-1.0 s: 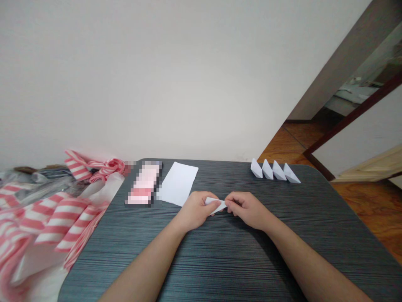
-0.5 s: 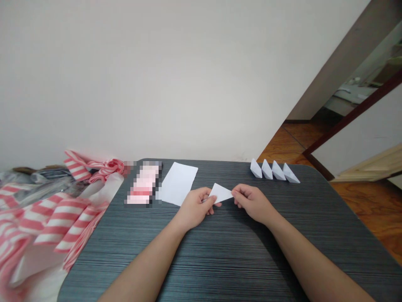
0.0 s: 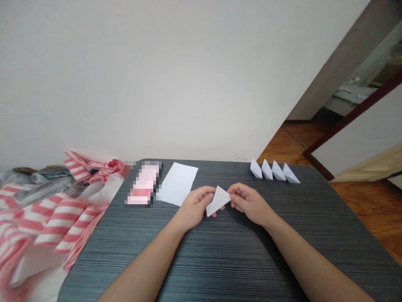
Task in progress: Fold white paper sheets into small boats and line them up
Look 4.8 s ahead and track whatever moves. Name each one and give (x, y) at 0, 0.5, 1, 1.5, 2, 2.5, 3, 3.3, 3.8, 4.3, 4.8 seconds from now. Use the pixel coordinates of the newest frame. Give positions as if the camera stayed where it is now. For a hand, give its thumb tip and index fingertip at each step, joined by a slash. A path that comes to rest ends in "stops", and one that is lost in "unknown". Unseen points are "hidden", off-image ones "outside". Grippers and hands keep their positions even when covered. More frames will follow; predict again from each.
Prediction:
folded white paper: (218, 200) (228, 198) (219, 195) (218, 195) (219, 195) (218, 198) (216, 195) (215, 194) (214, 194) (216, 196) (216, 198)
left hand: (215, 193)/(223, 192) (220, 201)/(218, 206) (215, 197)/(219, 196) (217, 196)/(222, 195) (218, 196)/(222, 196) (221, 201)/(224, 201) (219, 197)/(221, 205) (218, 196)/(220, 202) (218, 196)/(221, 201) (220, 198)/(225, 200) (221, 201)/(221, 188)
right hand: (231, 195)/(229, 195) (229, 200)/(226, 197) (232, 194)/(233, 193) (232, 196)/(227, 191) (231, 198)/(233, 198) (230, 197)/(230, 201) (231, 197)/(228, 192) (232, 198)/(224, 192) (231, 199)/(222, 192) (229, 199)/(226, 201) (230, 198)/(229, 204)

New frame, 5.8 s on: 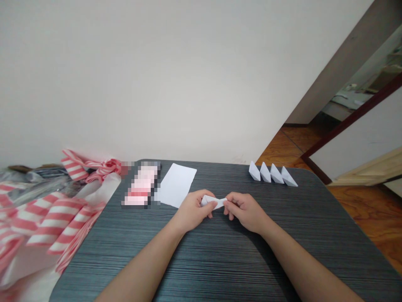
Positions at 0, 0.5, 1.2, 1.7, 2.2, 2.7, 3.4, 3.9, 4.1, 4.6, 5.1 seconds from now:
left hand: (217, 203)/(218, 202) (217, 203)/(218, 207) (215, 201)/(218, 207) (216, 202)/(218, 207) (217, 204)/(219, 209) (216, 205)/(218, 210) (215, 198)/(217, 200) (214, 199)/(215, 208) (214, 198)/(215, 206) (212, 197)/(212, 199) (215, 199)/(214, 195)
right hand: (225, 203)/(226, 213) (223, 205)/(223, 212) (225, 205)/(219, 204) (225, 204)/(222, 209) (224, 207)/(220, 211) (223, 208)/(223, 216) (226, 204)/(227, 211) (226, 205)/(227, 212) (225, 205)/(227, 212) (228, 199)/(228, 207) (228, 198)/(225, 198)

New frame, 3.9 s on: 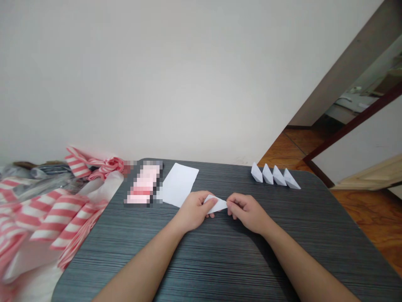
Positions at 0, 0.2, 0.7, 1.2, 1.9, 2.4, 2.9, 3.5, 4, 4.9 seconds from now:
folded white paper: (217, 204) (217, 203) (216, 204) (222, 202) (224, 204) (225, 207) (225, 202) (225, 202) (224, 197) (221, 200)
left hand: (218, 199)/(218, 208) (218, 199)/(218, 207) (216, 197)/(215, 199) (218, 199)/(217, 195) (219, 201)/(221, 199) (228, 215)/(229, 204) (223, 205)/(222, 193) (222, 205)/(223, 191) (216, 194)/(216, 187) (222, 203)/(221, 202)
right hand: (229, 205)/(230, 212) (228, 205)/(230, 212) (231, 199)/(231, 207) (231, 198)/(228, 198) (228, 203)/(226, 203) (225, 207)/(228, 208) (229, 203)/(226, 197) (232, 201)/(223, 191) (232, 204)/(222, 191) (230, 200)/(231, 210)

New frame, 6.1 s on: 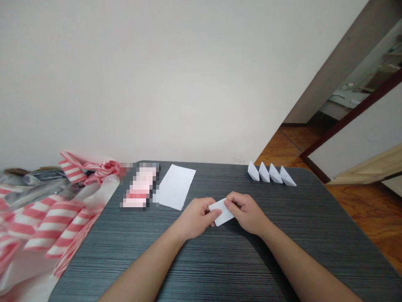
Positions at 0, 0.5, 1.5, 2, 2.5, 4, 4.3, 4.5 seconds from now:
folded white paper: (222, 211) (223, 215) (218, 204) (215, 206) (214, 207) (219, 206) stops
left hand: (221, 212)/(219, 218) (221, 214)/(219, 221) (215, 197)/(217, 211) (215, 198)/(216, 209) (215, 199)/(216, 212) (217, 200)/(218, 208) (218, 201)/(219, 209) (216, 199)/(218, 206)
right hand: (226, 202)/(229, 211) (226, 201)/(228, 209) (227, 201)/(233, 213) (225, 211)/(221, 202) (224, 210)/(222, 212) (227, 200)/(226, 211) stops

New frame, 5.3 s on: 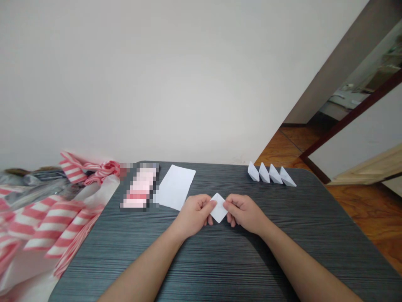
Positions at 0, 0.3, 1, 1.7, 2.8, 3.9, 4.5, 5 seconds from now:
left hand: (217, 201)/(215, 213) (220, 206)/(218, 216) (215, 198)/(216, 211) (214, 200)/(218, 207) (217, 203)/(216, 215) (217, 201)/(219, 197) (219, 204)/(219, 209) (220, 205)/(219, 213)
right hand: (224, 204)/(228, 215) (223, 206)/(227, 217) (226, 202)/(230, 214) (227, 201)/(231, 214) (223, 206)/(226, 216) (227, 208)/(221, 206) (225, 204)/(220, 196) (223, 207)/(219, 204)

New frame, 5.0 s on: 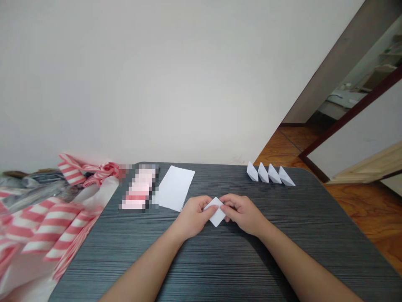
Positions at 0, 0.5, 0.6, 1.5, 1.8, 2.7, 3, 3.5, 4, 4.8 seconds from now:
folded white paper: (216, 211) (213, 207) (212, 206) (215, 202) (217, 202) (216, 201) (217, 200) (214, 203) stops
left hand: (218, 206)/(218, 213) (214, 200)/(213, 207) (214, 201)/(212, 208) (221, 214)/(222, 205) (218, 204)/(220, 211) (214, 200)/(216, 210) (216, 203)/(220, 208) (218, 205)/(219, 211) (217, 205)/(217, 217) (219, 205)/(219, 213)
right hand: (222, 208)/(218, 205) (222, 213)/(216, 210) (222, 214)/(216, 210) (224, 204)/(222, 206) (224, 204)/(221, 198) (224, 204)/(225, 215) (225, 202)/(226, 213) (224, 205)/(226, 218) stops

